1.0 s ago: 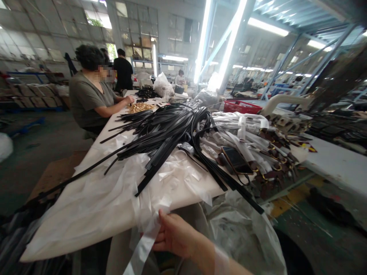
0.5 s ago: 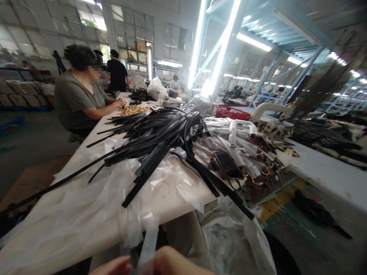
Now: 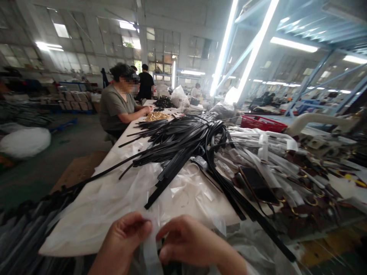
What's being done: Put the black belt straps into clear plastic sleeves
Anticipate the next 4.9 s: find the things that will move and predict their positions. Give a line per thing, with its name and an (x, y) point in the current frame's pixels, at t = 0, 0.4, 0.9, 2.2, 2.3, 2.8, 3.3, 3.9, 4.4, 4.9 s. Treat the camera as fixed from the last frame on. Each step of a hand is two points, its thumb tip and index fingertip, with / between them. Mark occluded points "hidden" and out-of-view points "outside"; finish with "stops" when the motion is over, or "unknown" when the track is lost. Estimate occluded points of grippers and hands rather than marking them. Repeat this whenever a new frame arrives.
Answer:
clear plastic sleeve: (151, 251) (146, 190) (134, 187) (137, 188) (137, 188) (133, 190) (121, 194) (135, 180) (129, 191) (133, 199)
black belt strap: hidden (186, 148) (182, 144) (184, 145) (183, 147) (182, 154) (168, 162) (161, 164) (153, 172) (142, 189)
clear plastic sleeve: (251, 270) (217, 197) (210, 193) (211, 201) (211, 201) (214, 199) (220, 205) (214, 211) (221, 206) (220, 204)
left hand: (153, 224)/(150, 220) (154, 161)/(149, 165) (152, 162)/(151, 162) (155, 166)/(153, 173) (156, 167)/(154, 174) (157, 174)/(156, 179) (159, 170)/(156, 174) (166, 162)/(160, 168) (169, 161)/(161, 167) (174, 162)/(166, 170)
right hand: (160, 260)/(156, 248) (167, 172)/(165, 166) (161, 168)/(162, 168) (167, 161)/(168, 163) (164, 165)/(165, 167) (167, 164)/(173, 168) (171, 158)/(175, 164) (168, 157)/(172, 162) (173, 153)/(177, 162) (167, 158)/(169, 169)

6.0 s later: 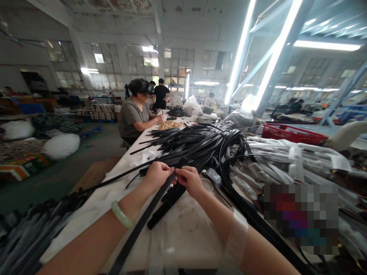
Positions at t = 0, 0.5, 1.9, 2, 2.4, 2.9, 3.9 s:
clear plastic sleeve: (132, 241) (130, 252) hidden hidden hidden hidden hidden
black belt strap: (133, 238) (131, 249) hidden hidden hidden hidden hidden
clear plastic sleeve: (237, 238) (236, 239) (233, 239) (234, 237) (239, 227) (144, 200) (157, 183)
left hand: (176, 168)/(174, 176) (176, 164)/(173, 176) (112, 216)/(110, 198) (179, 241)/(179, 216) (238, 242)/(230, 227) (139, 194)/(140, 185) (159, 184)/(155, 177)
right hand: (178, 168)/(182, 175) (174, 170)/(177, 176) (179, 166)/(177, 167) (180, 164)/(177, 167) (181, 161)/(177, 164) (177, 195)/(162, 180) (163, 184)/(165, 190)

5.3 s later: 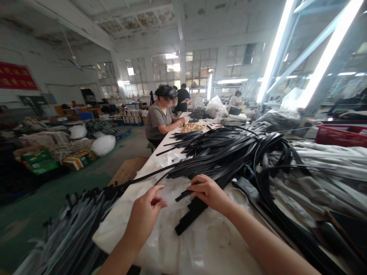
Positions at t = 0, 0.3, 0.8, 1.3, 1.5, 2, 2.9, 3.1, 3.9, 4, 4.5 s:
clear plastic sleeve: (167, 206) (166, 209) (171, 218) (172, 217) (176, 212) (165, 195) (160, 206) (160, 205) (159, 197) (159, 198) (145, 200)
black belt strap: (229, 167) (231, 169) (233, 169) (231, 171) (231, 175) (231, 170) (201, 186) (198, 186) (181, 190) (180, 191) (151, 199)
left hand: (164, 201)/(164, 187) (164, 202)/(167, 188) (173, 208)/(172, 190) (177, 208)/(179, 189) (183, 207)/(188, 190) (180, 188)/(181, 176) (191, 192)/(194, 178) (191, 190)/(194, 177) (191, 185)/(195, 173) (194, 185)/(197, 173) (196, 184)/(197, 173)
right hand: (190, 193)/(186, 191) (193, 190)/(193, 193) (193, 193)/(198, 198) (192, 199)/(198, 202) (191, 200)/(197, 203) (203, 184)/(206, 186) (203, 188)/(204, 188) (204, 183)/(206, 185) (202, 178)/(204, 183) stops

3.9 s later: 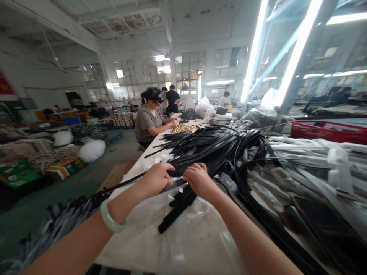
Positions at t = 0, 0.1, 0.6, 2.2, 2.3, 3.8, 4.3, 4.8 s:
clear plastic sleeve: (140, 199) (141, 199) (127, 203) hidden hidden hidden hidden hidden
black belt strap: (163, 189) (163, 191) (132, 201) hidden hidden hidden hidden hidden
clear plastic sleeve: hidden hidden hidden hidden hidden (174, 174) (183, 182) (167, 177)
black belt strap: hidden hidden hidden hidden hidden (225, 155) (225, 157) (230, 147)
right hand: (184, 177)/(186, 181) (182, 177)/(183, 181) (181, 177)/(183, 183) (186, 179)/(184, 179) (187, 176)/(184, 175) (188, 173)/(186, 174) (188, 173)/(190, 176) (197, 164)/(200, 171)

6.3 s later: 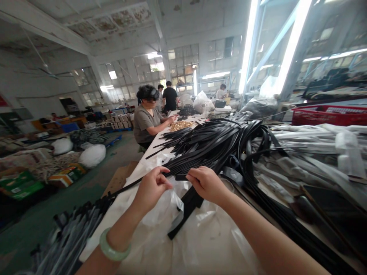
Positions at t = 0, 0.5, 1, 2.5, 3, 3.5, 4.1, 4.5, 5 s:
clear plastic sleeve: (173, 199) (174, 199) (174, 199) (172, 204) (134, 198) (132, 193) (129, 202) (128, 203) (125, 205)
black belt strap: (224, 155) (225, 156) (224, 156) (218, 165) (204, 174) (183, 178) (159, 190) (145, 195) (131, 202)
left hand: (171, 184)/(170, 172) (171, 185)/(172, 173) (170, 186)/(174, 175) (173, 188)/(180, 174) (175, 185)/(182, 172) (170, 180)/(176, 169) (176, 183)/(182, 172) stops
right hand: (188, 176)/(196, 185) (188, 176)/(197, 184) (188, 176)/(196, 184) (184, 190)/(185, 192) (186, 188)/(187, 186) (192, 181)/(195, 179) (184, 183)/(188, 182) (184, 182)/(189, 183) (185, 178)/(190, 178)

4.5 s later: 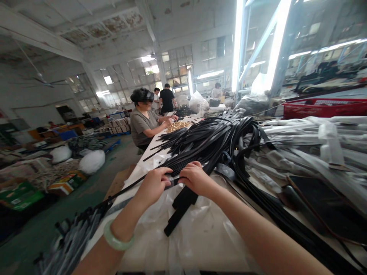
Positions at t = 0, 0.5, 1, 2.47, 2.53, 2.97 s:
clear plastic sleeve: (123, 204) (121, 206) (114, 211) outside (35, 269) hidden
black belt strap: (140, 196) (126, 203) (116, 210) outside (36, 267) hidden
left hand: (168, 183)/(173, 172) (170, 181)/(175, 169) (177, 175)/(177, 163) (59, 232)/(54, 241) (72, 216)/(70, 221) (172, 193)/(168, 196)
right hand: (177, 180)/(182, 181) (177, 176)/(182, 176) (176, 177)/(175, 181) (187, 198)/(186, 195) (185, 197)/(184, 194) (190, 169)/(190, 169)

